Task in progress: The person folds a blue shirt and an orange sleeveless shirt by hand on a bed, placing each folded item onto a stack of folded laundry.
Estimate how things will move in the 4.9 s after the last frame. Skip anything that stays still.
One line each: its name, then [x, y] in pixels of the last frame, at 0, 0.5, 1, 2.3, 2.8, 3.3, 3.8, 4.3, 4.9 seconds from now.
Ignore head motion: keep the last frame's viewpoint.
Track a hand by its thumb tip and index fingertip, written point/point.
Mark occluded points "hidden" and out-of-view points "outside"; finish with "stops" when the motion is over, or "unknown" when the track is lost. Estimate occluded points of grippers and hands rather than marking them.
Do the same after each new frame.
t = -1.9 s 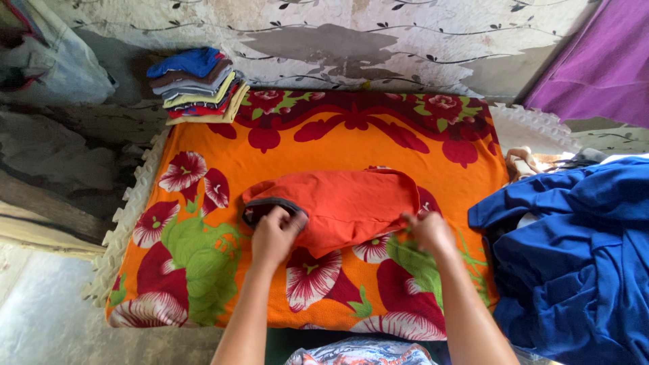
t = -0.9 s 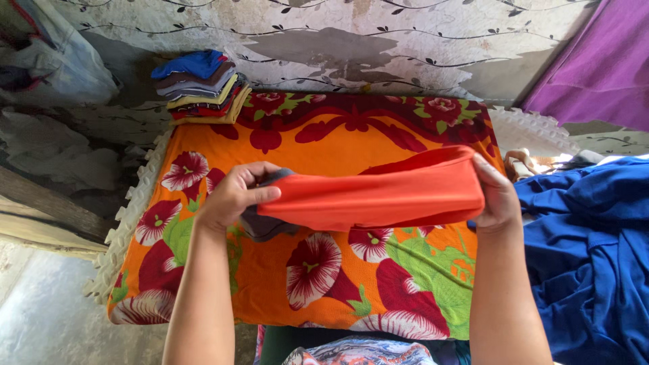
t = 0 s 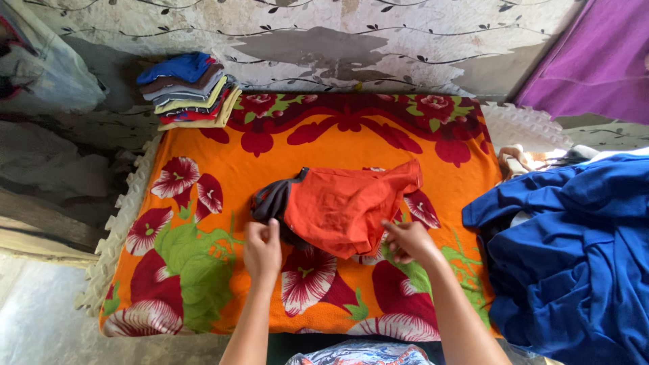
orange sleeveless shirt with dark trim: [340, 208] [341, 200] [350, 199] [346, 209] [353, 204] stops
left hand: [275, 220]/[266, 233] [277, 211]/[279, 216] [222, 174]/[227, 183] [323, 233]/[312, 235] [306, 209]/[305, 206] [299, 200]/[295, 194] [313, 217]/[310, 202] [292, 240]/[282, 229] [247, 198]/[249, 198]
right hand: [386, 222]/[389, 241] [405, 207]/[400, 205] [476, 163]/[469, 153] [401, 224]/[405, 236] [434, 195]/[434, 198] [440, 194]/[440, 180] [460, 176]/[461, 168] [448, 188]/[449, 181] [443, 213]/[442, 207]

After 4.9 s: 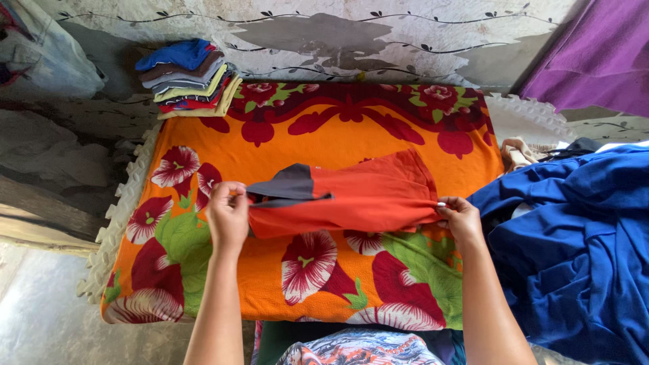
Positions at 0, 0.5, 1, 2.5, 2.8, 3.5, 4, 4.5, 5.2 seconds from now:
orange sleeveless shirt with dark trim: [347, 197] [350, 198] [350, 198] [394, 200] [373, 229] [364, 210] [358, 214] [358, 213] [353, 210]
left hand: [240, 190]/[242, 190] [302, 203]/[298, 201] [325, 192]/[316, 189] [291, 111]/[280, 121] [313, 151]/[303, 151] [316, 146]/[309, 146] [325, 146]/[319, 138] [353, 168]/[347, 144] [275, 154]/[260, 166]
right hand: [439, 205]/[438, 200] [435, 205]/[436, 199] [438, 203]/[437, 195] [574, 98]/[586, 93] [445, 128]/[444, 127] [423, 137]/[429, 139] [403, 152]/[408, 129] [383, 161]/[391, 143] [326, 165]/[331, 147]

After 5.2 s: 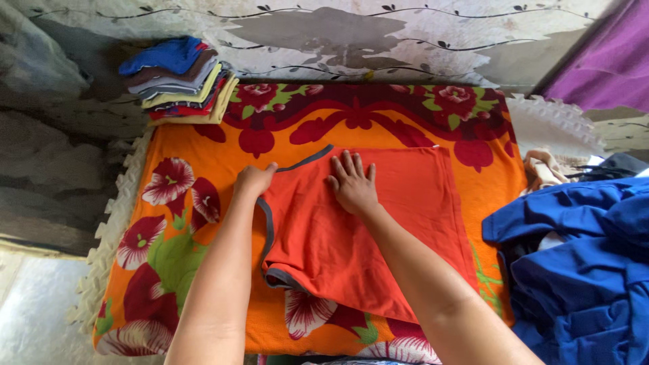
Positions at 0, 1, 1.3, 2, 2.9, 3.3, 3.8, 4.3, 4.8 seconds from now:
orange sleeveless shirt with dark trim: [360, 231] [356, 230] [357, 230] [360, 230] [360, 230] [360, 230] [363, 245] [364, 242] [363, 238]
left hand: [273, 164]/[258, 176] [264, 157]/[258, 170] [261, 160]/[253, 166] [328, 192]/[322, 167] [361, 226]/[354, 198] [360, 231]/[352, 203] [289, 278]/[268, 272] [247, 291]/[246, 277] [244, 268]/[242, 266]
right hand: [329, 178]/[335, 157] [330, 178]/[336, 156] [329, 179]/[336, 156] [328, 180]/[336, 157] [368, 221]/[373, 197] [419, 235]/[434, 211] [360, 241]/[369, 213] [342, 244]/[349, 216] [342, 243]/[348, 216]

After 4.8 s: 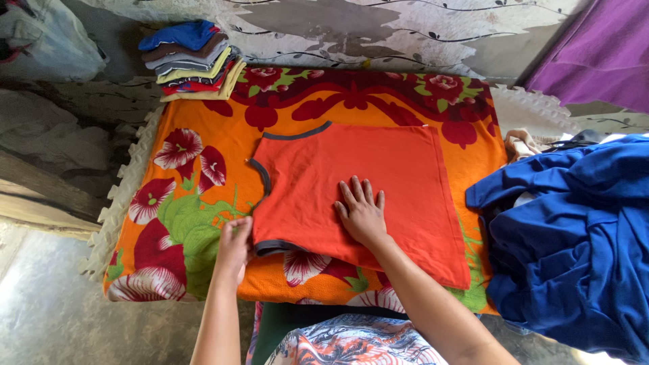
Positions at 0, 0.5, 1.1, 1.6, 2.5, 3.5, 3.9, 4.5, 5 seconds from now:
left hand: [251, 218]/[248, 220] [256, 239]/[257, 216] [272, 223]/[268, 203] [315, 226]/[302, 201] [336, 235]/[323, 222] [334, 272]/[317, 266] [344, 257]/[337, 240] [374, 274]/[375, 239] [245, 217]/[239, 227]
right hand: [338, 204]/[344, 181] [337, 204]/[344, 181] [321, 216]/[326, 189] [336, 221]/[337, 197] [342, 218]/[345, 221] [453, 242]/[469, 244] [451, 241]/[471, 225] [408, 238]/[430, 210] [350, 223]/[363, 197]

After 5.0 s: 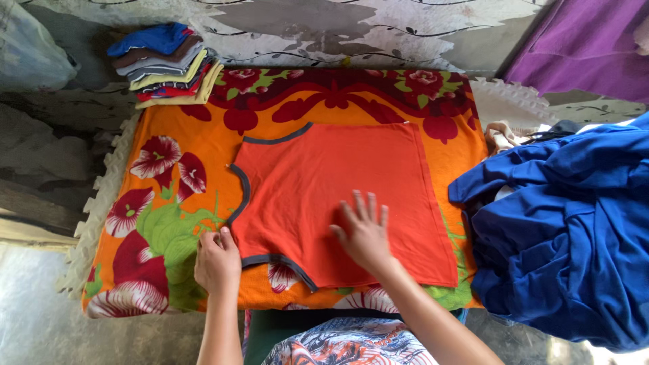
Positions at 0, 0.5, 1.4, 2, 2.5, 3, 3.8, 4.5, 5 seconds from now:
orange sleeveless shirt with dark trim: [340, 205] [337, 206] [336, 206] [336, 206] [336, 206] [336, 206] [335, 205] [335, 180] [334, 178]
left hand: [225, 228]/[219, 239] [225, 229]/[219, 237] [280, 232]/[267, 208] [270, 171]/[255, 149] [309, 201]/[289, 169] [329, 293]/[328, 255] [237, 272]/[254, 250] [248, 208]/[246, 210] [245, 198]/[234, 213]
right hand: [333, 228]/[345, 200] [286, 241]/[290, 211] [280, 257]/[287, 213] [319, 177]/[331, 153] [326, 192]/[332, 165] [363, 286]/[363, 243] [441, 271]/[433, 256] [437, 178]/[433, 176] [429, 185]/[434, 190]

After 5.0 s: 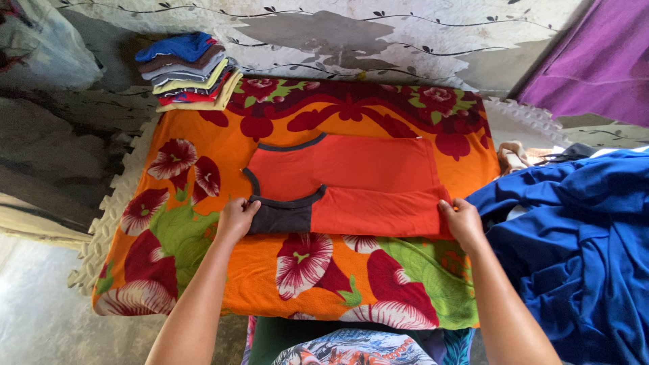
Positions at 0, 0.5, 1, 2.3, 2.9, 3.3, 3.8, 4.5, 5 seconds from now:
orange sleeveless shirt with dark trim: [347, 189] [344, 191] [347, 190] [345, 191] [345, 191] [345, 191] [344, 199] [345, 201] [343, 206]
left hand: [259, 202]/[247, 216] [260, 209]/[248, 212] [256, 206]/[248, 214] [346, 229]/[340, 197] [297, 217]/[272, 193] [287, 200]/[269, 180] [269, 159]/[272, 146] [264, 164]/[260, 160] [251, 189]/[247, 186]
right hand: [441, 202]/[446, 208] [436, 204]/[446, 212] [438, 205]/[448, 212] [393, 215]/[414, 197] [385, 217]/[413, 196] [391, 206]/[411, 191] [411, 152]/[410, 135] [425, 166]/[430, 161] [423, 214]/[423, 207]

